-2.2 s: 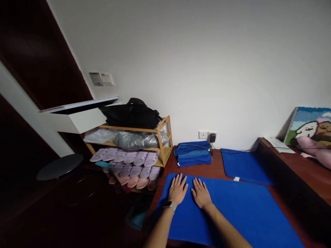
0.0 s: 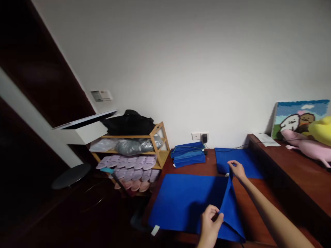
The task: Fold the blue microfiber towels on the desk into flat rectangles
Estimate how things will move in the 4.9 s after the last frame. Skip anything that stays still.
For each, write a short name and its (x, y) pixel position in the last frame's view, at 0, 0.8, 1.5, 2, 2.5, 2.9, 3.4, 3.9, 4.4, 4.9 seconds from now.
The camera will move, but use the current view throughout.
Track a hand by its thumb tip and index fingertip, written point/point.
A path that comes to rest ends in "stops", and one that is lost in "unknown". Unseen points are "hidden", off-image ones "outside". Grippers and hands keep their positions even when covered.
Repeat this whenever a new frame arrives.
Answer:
blue microfiber towel: (204, 203) (180, 206) (178, 206) (182, 213) (193, 230) outside outside outside outside outside
left hand: (224, 213)/(219, 214) (146, 229)/(147, 229) (148, 231)/(149, 220) (152, 220)/(154, 217) (149, 209)/(153, 205) (157, 216)/(158, 209) (164, 235)/(160, 227) outside/(166, 230) (166, 244)/(172, 229) (170, 237)/(175, 237)
right hand: (229, 164)/(226, 164) (165, 178)/(162, 179) (165, 176)/(163, 178) (184, 179)/(184, 178) (233, 190)/(228, 185) (258, 212)/(253, 204) (287, 236)/(274, 221) (297, 247)/(280, 241) outside outside

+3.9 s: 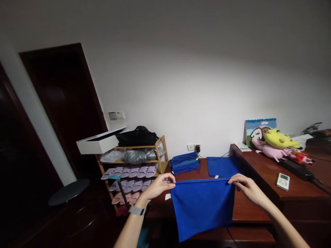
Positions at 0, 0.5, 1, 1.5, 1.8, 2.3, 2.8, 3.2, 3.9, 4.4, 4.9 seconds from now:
blue microfiber towel: (203, 207) (204, 210) (206, 211) (212, 211) (218, 223) (217, 192) (202, 195) (192, 198) (189, 189) (199, 189) (191, 195)
left hand: (177, 186)/(175, 183) (176, 183)/(178, 182) (177, 185)/(180, 187) (179, 187)/(182, 189) (185, 187)/(189, 189) (190, 176)/(193, 179) (175, 176)/(179, 179) (168, 175)/(172, 179) (166, 173)/(170, 174) (181, 188)/(184, 190) (172, 202)/(171, 204)
right hand: (233, 181)/(230, 184) (237, 185)/(233, 185) (240, 190)/(236, 192) (247, 195)/(240, 194) (248, 194)/(240, 194) (245, 186)/(239, 185) (233, 184)/(228, 183) (220, 182)/(217, 180) (213, 175)/(212, 170) (204, 160)/(203, 155) (199, 202)/(198, 197)

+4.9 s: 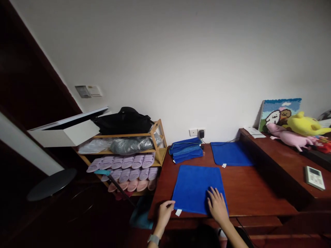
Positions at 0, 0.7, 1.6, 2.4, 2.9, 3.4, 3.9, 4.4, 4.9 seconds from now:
left hand: (177, 201)/(176, 202) (177, 207)/(176, 208) unknown
right hand: (209, 198)/(206, 190) (218, 199)/(216, 189) (220, 200)/(218, 190) (226, 195)/(223, 190) (211, 173)/(212, 167) stops

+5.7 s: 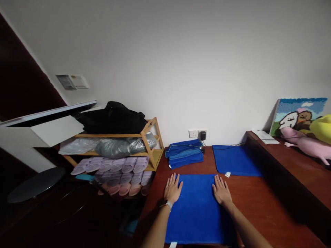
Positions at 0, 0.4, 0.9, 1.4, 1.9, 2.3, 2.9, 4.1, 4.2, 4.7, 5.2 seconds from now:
left hand: (182, 182)/(179, 175) (182, 181)/(178, 174) (214, 205)/(212, 192) (185, 206)/(180, 193) (188, 205)/(184, 192) (220, 221)/(218, 205) (181, 220)/(175, 204) (181, 205)/(174, 193) (181, 205)/(174, 193) (195, 197)/(190, 184) (185, 192)/(179, 183)
right hand: (214, 185)/(216, 177) (215, 198)/(217, 187) (216, 198)/(217, 187) (217, 200)/(219, 189) (220, 220)/(221, 205) (222, 222)/(221, 207) (222, 224)/(223, 208) (221, 217)/(222, 203) (219, 206)/(220, 194) (215, 197)/(216, 187) (215, 198)/(216, 187)

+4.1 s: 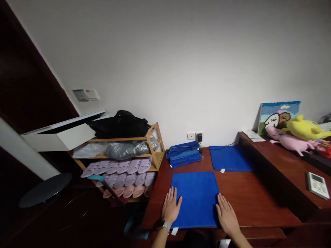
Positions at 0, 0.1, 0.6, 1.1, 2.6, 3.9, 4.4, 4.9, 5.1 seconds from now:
left hand: (181, 197)/(175, 187) (182, 196)/(176, 187) (194, 188)/(189, 179) (185, 186)/(180, 179) (192, 179)/(189, 172) (211, 186)/(209, 178) (184, 191)/(179, 181) (184, 189)/(179, 181) (202, 191)/(198, 181)
right hand: (216, 204)/(217, 194) (214, 195)/(215, 186) (211, 189)/(212, 181) (211, 189)/(212, 181) (209, 178)/(211, 172) (210, 183)/(210, 176) (210, 181)/(212, 175) (212, 194)/(214, 185) (212, 194)/(213, 185)

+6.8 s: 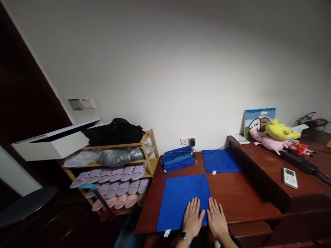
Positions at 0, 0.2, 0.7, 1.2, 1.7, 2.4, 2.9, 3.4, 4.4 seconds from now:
blue microfiber towel: (221, 161) (221, 161) (221, 161) (221, 161) (221, 161) (221, 161) (221, 161) (221, 161) (230, 182)
left hand: (202, 211)/(200, 199) (177, 214)/(173, 203) (170, 217)/(166, 206) (204, 196)/(201, 187) (175, 197)/(169, 189) (177, 194)/(173, 184) (186, 183)/(183, 176) (173, 184)/(168, 178) (165, 202)/(167, 195)
right hand: (208, 212)/(208, 201) (208, 212)/(208, 200) (204, 198)/(206, 189) (205, 199)/(206, 190) (204, 197)/(206, 189) (200, 181)/(201, 175) (201, 180)/(202, 174) (202, 178)/(202, 173) (221, 197)/(220, 188)

